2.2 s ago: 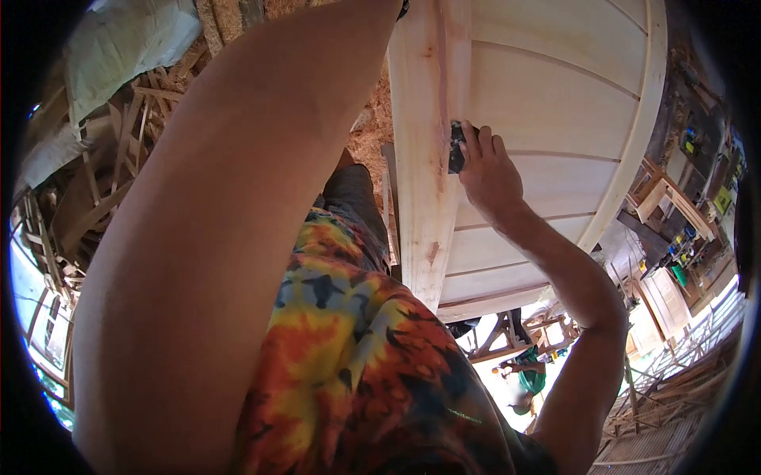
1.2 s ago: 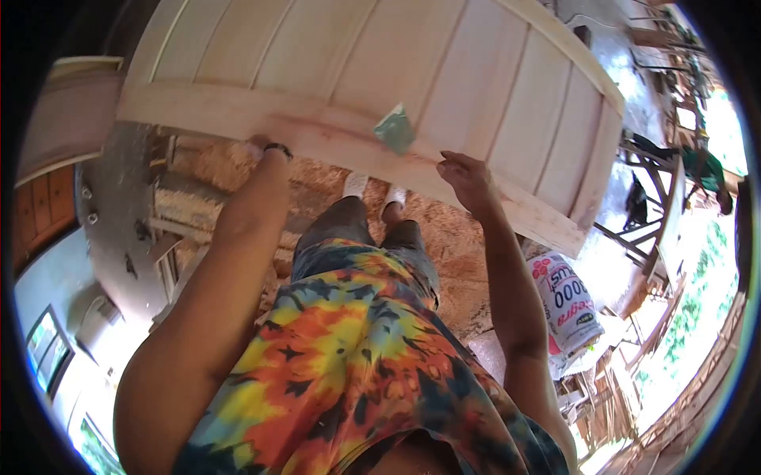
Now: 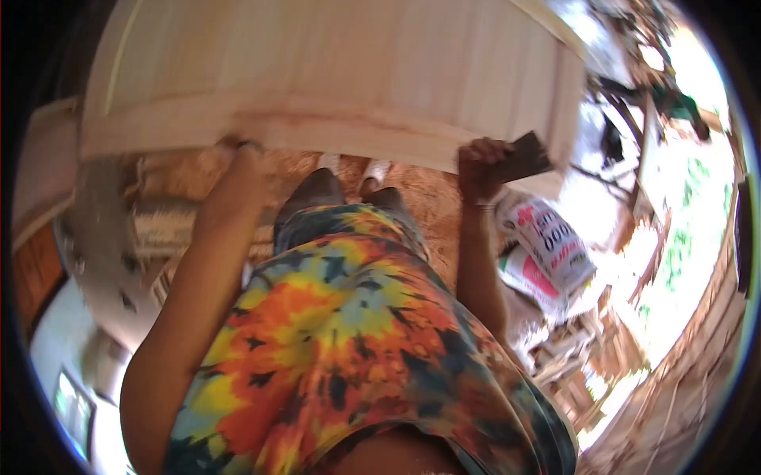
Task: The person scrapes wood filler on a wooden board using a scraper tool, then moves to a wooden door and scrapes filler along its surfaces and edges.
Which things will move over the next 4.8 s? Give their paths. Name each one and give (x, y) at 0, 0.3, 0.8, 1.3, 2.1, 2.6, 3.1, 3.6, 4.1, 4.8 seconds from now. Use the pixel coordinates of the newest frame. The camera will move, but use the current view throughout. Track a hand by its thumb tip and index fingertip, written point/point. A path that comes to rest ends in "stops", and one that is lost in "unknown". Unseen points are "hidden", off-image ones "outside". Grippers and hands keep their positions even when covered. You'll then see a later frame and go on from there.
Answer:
flat metal scraper blade: (523, 158) (553, 236) (488, 193) (528, 204) (557, 274) (562, 207) (575, 192) (568, 179) (562, 174) (569, 191)
left hand: (220, 133)/(220, 144) (217, 134)/(221, 142) (225, 121)/(229, 133) (230, 115)/(233, 128) (423, 170)/(411, 169) (536, 157)/(537, 139) stops
right hand: (512, 161)/(512, 151) (545, 220)/(542, 222) (498, 206)/(492, 195) (543, 232)/(533, 213) (554, 280)/(552, 280) (562, 213)/(561, 211) (574, 200)/(577, 195) (568, 186)/(569, 179) (567, 181)/(562, 173) (570, 200)/(568, 189)

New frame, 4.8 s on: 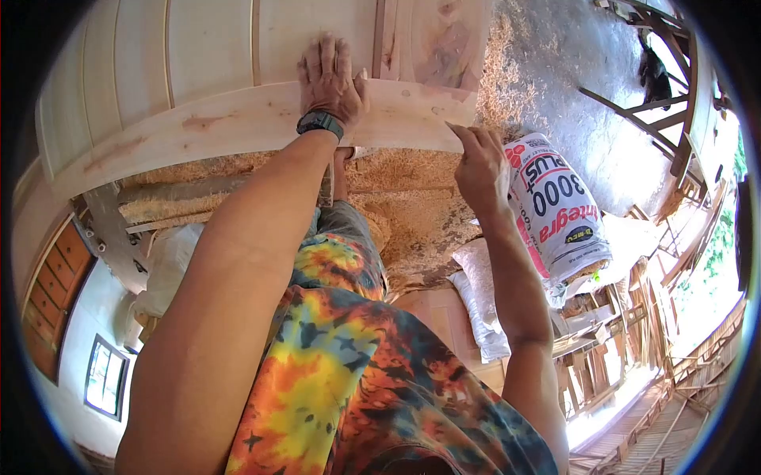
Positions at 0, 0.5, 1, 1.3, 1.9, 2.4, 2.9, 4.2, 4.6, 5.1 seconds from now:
flat metal scraper blade: (464, 129) (450, 126) (431, 120) (453, 111) (426, 111) (397, 110) (418, 84) (481, 83) (468, 93) (489, 26)
right hand: (469, 149)/(460, 126) (439, 151)/(433, 132) (428, 137)/(424, 123) (452, 129)/(450, 115) (410, 132)/(407, 120) (402, 121)/(399, 106) (405, 103)/(406, 93) (480, 97)/(476, 83) (479, 109)/(464, 94) (497, 41)/(483, 25)

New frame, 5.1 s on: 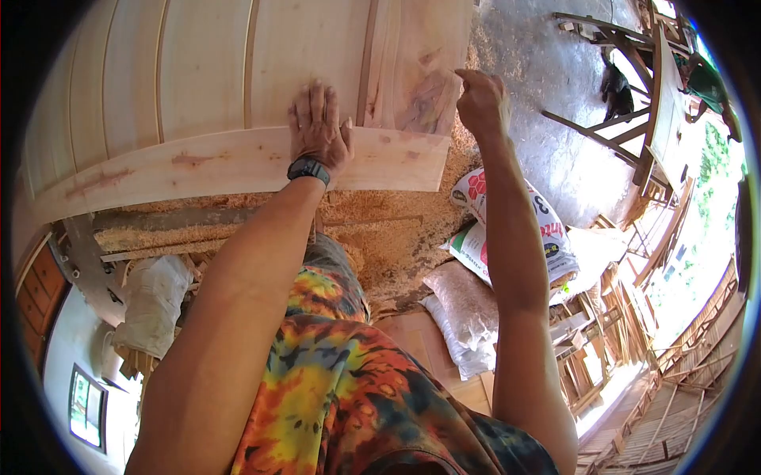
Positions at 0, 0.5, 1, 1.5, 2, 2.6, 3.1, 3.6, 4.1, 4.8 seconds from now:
flat metal scraper blade: (463, 75) (440, 87) (450, 119) (388, 128) (401, 146) (386, 125) (463, 77) (446, 97) (454, 41) (445, 85)
right hand: (469, 89)/(457, 74) (456, 102)/(439, 90) (458, 134)/(445, 117) (389, 149)/(388, 127) (395, 165)/(390, 148) (387, 142)/(384, 129) (467, 92)/(453, 76) (456, 109)/(441, 97) (464, 55)/(448, 42) (460, 94)/(440, 86)

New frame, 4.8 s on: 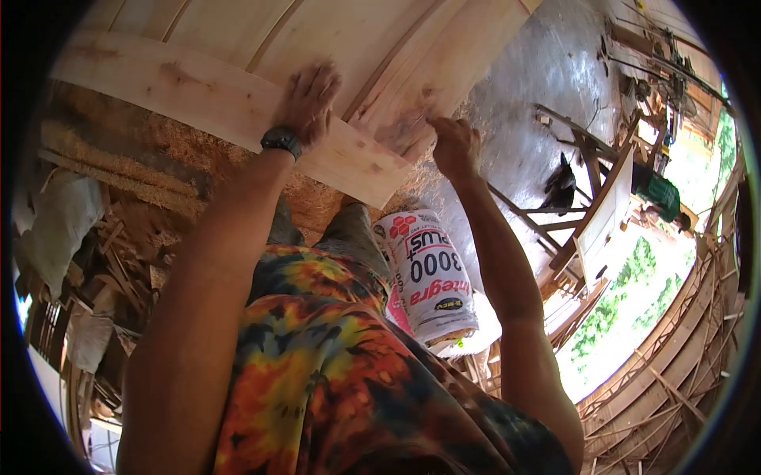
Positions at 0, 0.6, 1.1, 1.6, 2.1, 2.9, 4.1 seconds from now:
flat metal scraper blade: (435, 121) (419, 102) (435, 105) (385, 102) (425, 74) (393, 117) (418, 116)
left hand: (327, 104)/(337, 74) (301, 115)/(285, 98) (311, 139)/(295, 124) stops
right hand: (444, 135)/(431, 121) (434, 100)/(414, 99) (451, 99)/(433, 107) (411, 105)/(393, 119) (446, 87)/(426, 95) (410, 122)/(395, 124) (428, 112)/(419, 109)

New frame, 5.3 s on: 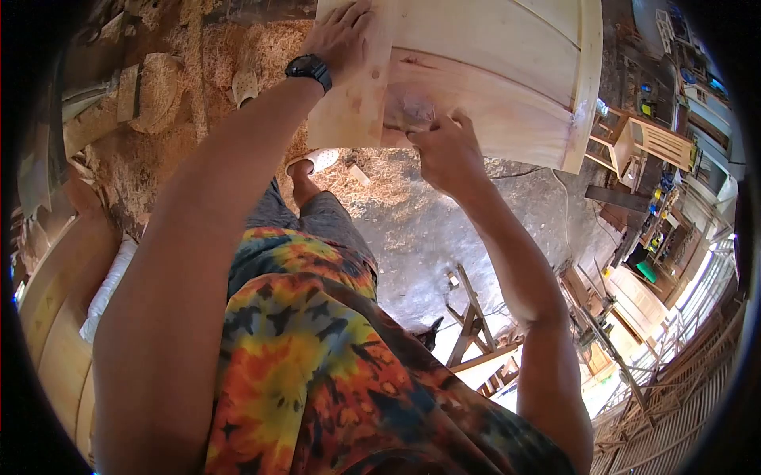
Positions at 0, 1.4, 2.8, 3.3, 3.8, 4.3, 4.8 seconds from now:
flat metal scraper blade: (419, 134) (426, 117) (392, 120) (392, 114) (391, 123) (417, 116) (428, 96)
right hand: (426, 143)/(419, 133) (427, 125)/(429, 118) (403, 130)/(399, 116) (393, 114)/(391, 99) (400, 125)/(393, 108) (418, 140)/(415, 117) (427, 118)/(415, 99)

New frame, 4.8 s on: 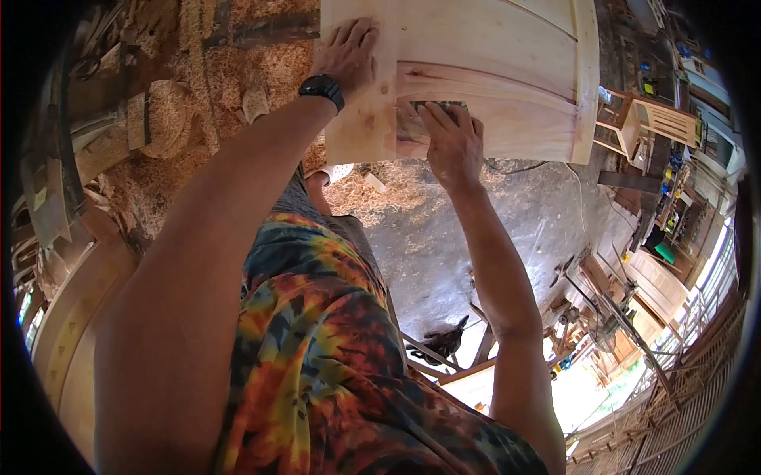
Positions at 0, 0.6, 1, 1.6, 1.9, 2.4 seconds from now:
flat metal scraper blade: (436, 107) (430, 108) (439, 107) (521, 135) (571, 167) (579, 148)
right hand: (437, 129)/(424, 111) (440, 122)/(425, 110) (440, 113)/(435, 114) (527, 145)/(523, 135) (571, 172)/(569, 162) (577, 152)/(578, 143)

